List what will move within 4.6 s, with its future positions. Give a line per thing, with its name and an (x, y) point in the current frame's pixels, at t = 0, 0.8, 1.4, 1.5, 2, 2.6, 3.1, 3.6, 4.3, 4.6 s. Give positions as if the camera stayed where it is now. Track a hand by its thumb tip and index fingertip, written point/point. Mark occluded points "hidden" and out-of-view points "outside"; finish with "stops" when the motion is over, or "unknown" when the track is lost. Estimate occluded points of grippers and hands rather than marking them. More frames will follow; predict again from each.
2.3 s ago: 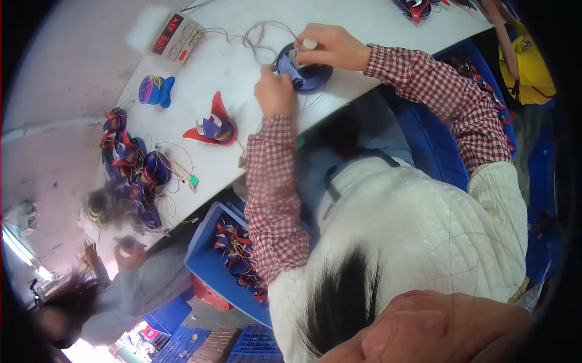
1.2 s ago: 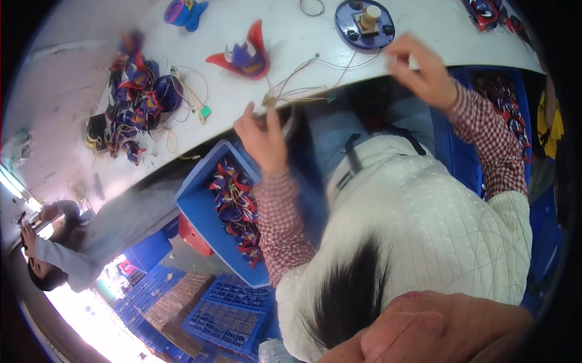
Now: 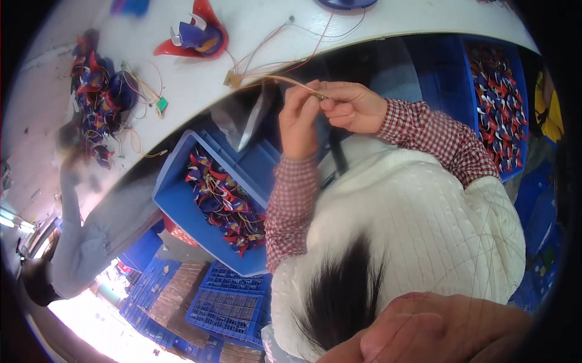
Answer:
wire harness with circuit boards: (256, 76) (256, 76) (248, 78) (251, 77) (250, 80) (252, 82) (248, 82) (248, 76) (248, 84) (248, 60)
left hand: (310, 94)/(312, 86) (304, 98)/(309, 96) (284, 105)/(271, 95) (238, 102)/(222, 97) (224, 85)/(222, 88) (235, 109)/(227, 108) (298, 86)/(300, 82) (290, 99)/(299, 96) (269, 105)/(271, 100) (296, 78)/(298, 73)
right hand: (327, 87)/(317, 92) (319, 95)/(308, 86) (268, 99)/(262, 92) (274, 104)/(273, 101) (307, 114)/(302, 111) (307, 118)/(300, 114) (294, 118)/(289, 116) (291, 108)/(287, 107) (305, 67)/(300, 62) (297, 27)/(290, 21)

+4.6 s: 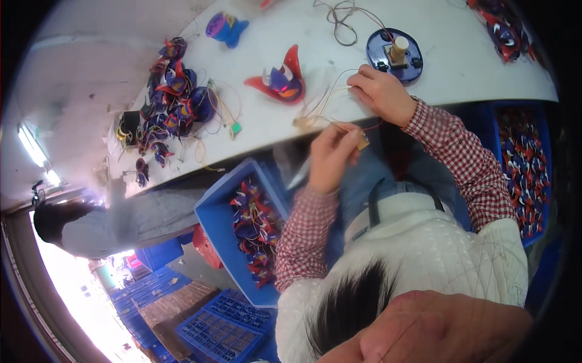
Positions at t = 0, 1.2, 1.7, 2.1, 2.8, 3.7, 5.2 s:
wooden-handled test probe: (397, 51) (397, 51) (397, 51) (397, 51) (397, 51) (422, 22) (426, 21)
purple and red toy shell: (281, 83) (281, 83) (281, 83) (281, 83) (281, 83) (281, 83) (293, 39)
wire harness with circuit boards: (320, 112) (312, 116) (313, 119) (317, 116) (328, 111) (328, 111) (362, 82)
left hand: (351, 133)/(353, 130) (336, 117)/(343, 114) (336, 114)/(342, 111) (342, 115)/(347, 112) (345, 141)/(335, 135) (387, 87)/(347, 42) (291, 43)/(288, 33)
right hand: (356, 91)/(352, 85) (353, 91)/(353, 88) (360, 114)/(357, 110) (362, 121)/(360, 118) (415, 65)/(416, 45) (424, 18)/(422, 12) (342, 46)/(348, 41)

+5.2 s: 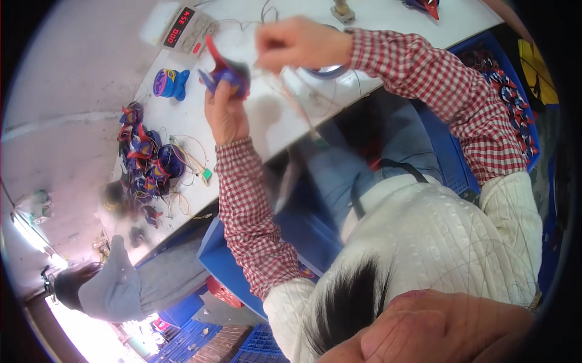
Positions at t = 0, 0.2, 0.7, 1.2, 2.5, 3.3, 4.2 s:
purple and red toy shell: (227, 77) (265, 52) (330, 40) (203, 149) (155, 207) hidden hidden
round purple toy base: (327, 70) (327, 70) (336, 54) (209, 171) hidden hidden hidden
wire harness with circuit boards: (291, 98) (313, 70) (322, 95) (238, 208) hidden hidden hidden
purple and red toy shell: hidden hidden hidden hidden hidden outside (389, 11)
left hand: (225, 83)/(221, 73) (270, 59)/(255, 48) (337, 64)/(310, 46) (220, 176)/(193, 149) (155, 199)/(155, 196) (395, 72)/(384, 39) (403, 34)/outside
right hand: (268, 68)/(272, 61) (298, 30)/(304, 23) (327, 20)/(329, 18) (230, 94)/(223, 85) (275, 121)/(265, 116) (442, 1)/outside (438, 24)/(432, 22)

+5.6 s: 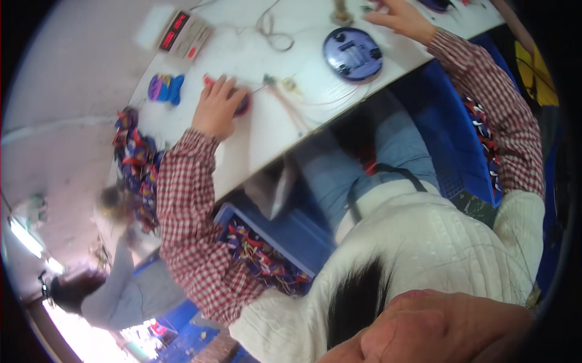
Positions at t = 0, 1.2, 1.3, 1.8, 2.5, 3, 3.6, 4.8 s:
wooden-handled test probe: (341, 12) (364, 52) (364, 54) (356, 53) (360, 59) stops
round purple toy base: (353, 54) (353, 61) (354, 61) (355, 66) (361, 65) stops
wire harness with circuit boards: (289, 95) (289, 95) (289, 95) (289, 95) (296, 105) (296, 113) (292, 118) (281, 122)
left hand: (229, 112)/(244, 89) (329, 59)/(323, 58) (329, 59)/(323, 58) (320, 62)/(312, 58) (318, 140)/(313, 134) (313, 143)/(316, 139) (290, 154)/(289, 148) (336, 145)/(327, 137)
right hand: (373, 24)/(374, 13) (354, 56)/(355, 45) (355, 57)/(355, 46) (348, 58)/(347, 47) (328, 129)/(320, 124) (326, 141)/(321, 137) (278, 86)/(273, 79) (271, 93)/(276, 89)

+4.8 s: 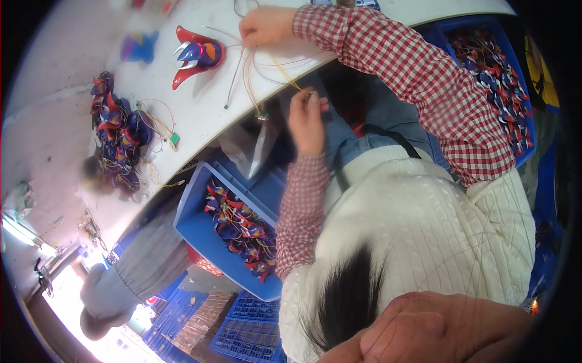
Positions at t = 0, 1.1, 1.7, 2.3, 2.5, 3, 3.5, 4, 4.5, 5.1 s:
wooden-handled test probe: (347, 2) (347, 2) (347, 2) (347, 2) (347, 2) (347, 2) (347, 2) outside outside outside
wire harness with circuit boards: (256, 73) (258, 67) (260, 61) (264, 60) (265, 61) (267, 58) (263, 44) (263, 44) (263, 44) (267, 63)
left hand: (318, 98)/(309, 90) (312, 87)/(304, 77) (297, 116)/(293, 102) (274, 104)/(280, 97) (278, 99)/(284, 97) (291, 95)/(291, 95) (282, 96)/(265, 95) (369, 33)/outside (338, 54)/(301, 27) (217, 41)/(198, 58)
right hand: (246, 43)/(251, 39) (253, 31)/(247, 23) (299, 54)/(290, 44) (308, 45)/(301, 36) (315, 65)/(305, 59) (310, 88)/(306, 85) (320, 82)/(315, 71) (344, 3)/outside outside (261, 37)/(251, 32)

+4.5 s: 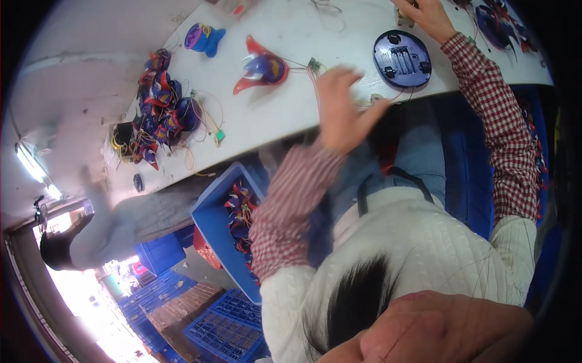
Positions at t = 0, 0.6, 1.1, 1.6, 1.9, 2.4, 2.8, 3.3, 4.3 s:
wooden-handled test probe: (405, 14) (392, 15) stops
purple and red toy shell: (263, 69) (255, 64) (265, 55) (400, 47) (371, 42) (149, 191) (157, 168) hidden hidden
round purple toy base: (402, 60) (402, 60) (402, 60) (413, 70) (387, 70) (160, 191) (166, 169) hidden hidden
wire harness with circuit boards: (316, 75) (320, 97) (319, 80) (388, 91) (354, 101) (183, 186) hidden hidden hidden
left hand: (383, 104)/(357, 73) (279, 60)/(257, 69) (269, 58)/(265, 44) (404, 72)/(389, 52) (384, 69)/(367, 32) (152, 193)/(151, 188) (156, 167)/(157, 171) (147, 170)/(145, 164) (442, 43)/(460, 21)
right hand: (399, 8)/(402, 6) (318, 67)/(310, 60) (335, 51)/(336, 46) (417, 42)/(413, 33) (400, 26)/(386, 11) (310, 98)/(296, 85) (318, 103)/(306, 93) (295, 112)/(290, 108) (477, 63)/(471, 59)

